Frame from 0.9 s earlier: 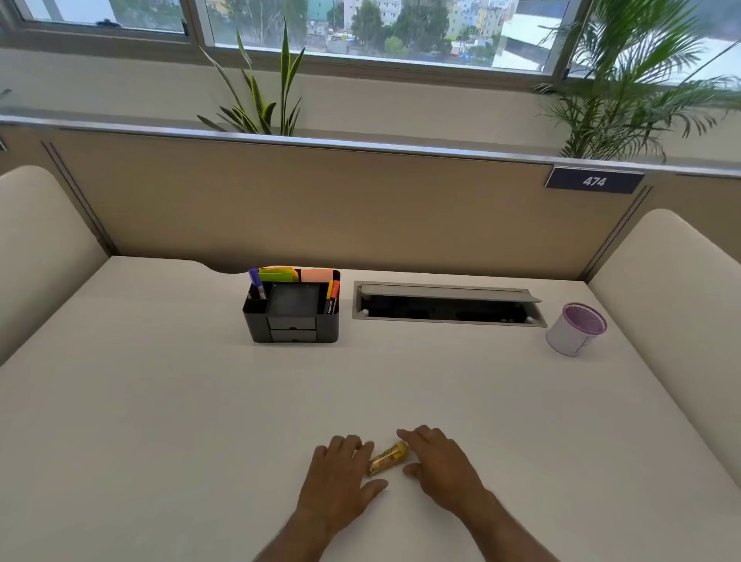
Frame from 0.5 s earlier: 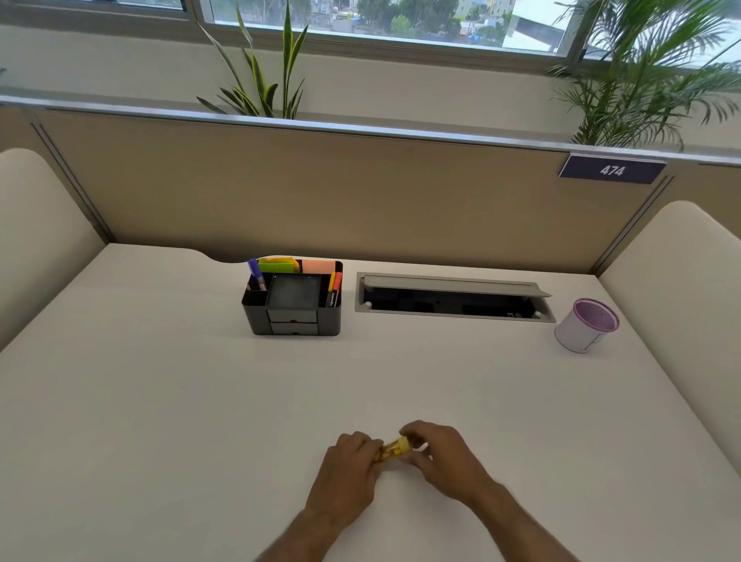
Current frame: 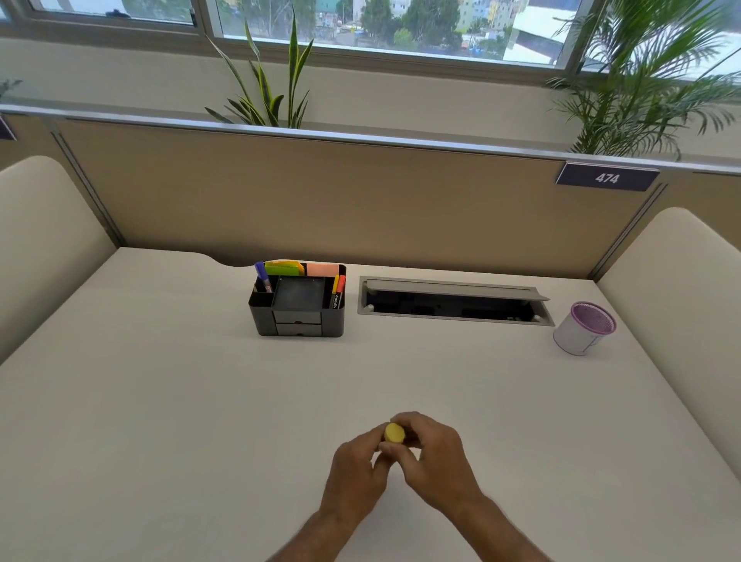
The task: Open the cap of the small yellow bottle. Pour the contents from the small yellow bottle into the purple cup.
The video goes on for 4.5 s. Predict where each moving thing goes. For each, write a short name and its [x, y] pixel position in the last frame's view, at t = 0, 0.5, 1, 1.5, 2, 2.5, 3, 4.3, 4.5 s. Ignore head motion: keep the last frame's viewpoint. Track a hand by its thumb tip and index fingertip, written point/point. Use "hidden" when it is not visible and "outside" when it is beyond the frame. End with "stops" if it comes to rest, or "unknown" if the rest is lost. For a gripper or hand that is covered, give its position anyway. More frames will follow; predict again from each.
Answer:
small yellow bottle: [391, 439] [391, 443] [386, 432] [373, 426] [383, 427] [431, 397] [534, 342] [601, 311] [604, 305]
yellow bottle cap: [395, 432] [394, 435] [419, 403] [423, 431] [416, 443] [418, 451] [418, 451] hidden hidden
left hand: [395, 449]/[403, 426] [395, 450]/[403, 430] [396, 443]/[395, 421] [387, 438]/[382, 414] [393, 440]/[394, 421] [440, 409]/[439, 388] [505, 370]/[484, 343] [514, 381]/[495, 348] [514, 381]/[495, 348]
right hand: [385, 442]/[389, 428] [381, 449]/[389, 432] [413, 412]/[416, 393] [415, 440]/[422, 425] [402, 454]/[416, 445] [427, 418]/[427, 395] [526, 355]/[534, 340] [604, 308]/[615, 297] [606, 305]/[639, 279]

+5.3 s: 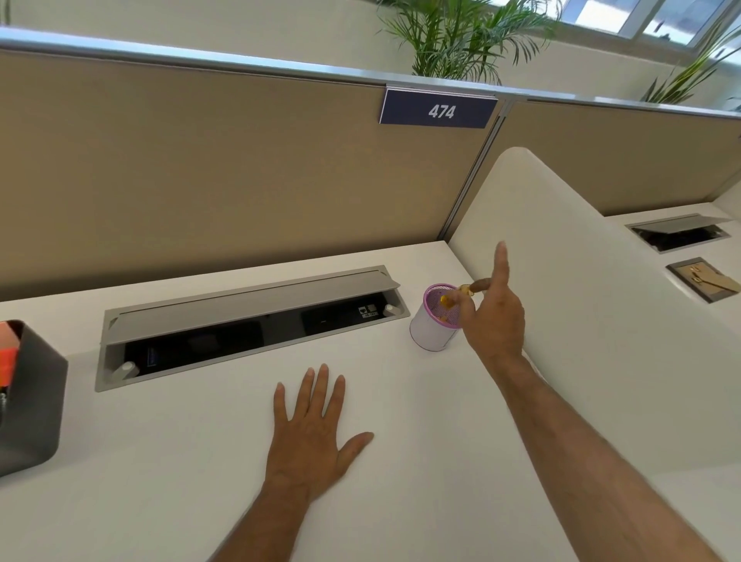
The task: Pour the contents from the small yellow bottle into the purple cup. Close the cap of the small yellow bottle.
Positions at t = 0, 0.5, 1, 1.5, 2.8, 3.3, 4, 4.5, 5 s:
small yellow bottle: [456, 295] [456, 295] [456, 286] [314, 378] outside outside outside outside outside
left hand: [366, 432]/[338, 380] [366, 431]/[338, 379] [368, 429]/[337, 373] [326, 401]/[311, 370] outside outside outside outside outside
right hand: [462, 292]/[499, 249] [460, 294]/[486, 252] [463, 283]/[483, 262] [332, 385]/[316, 387] outside outside outside outside outside

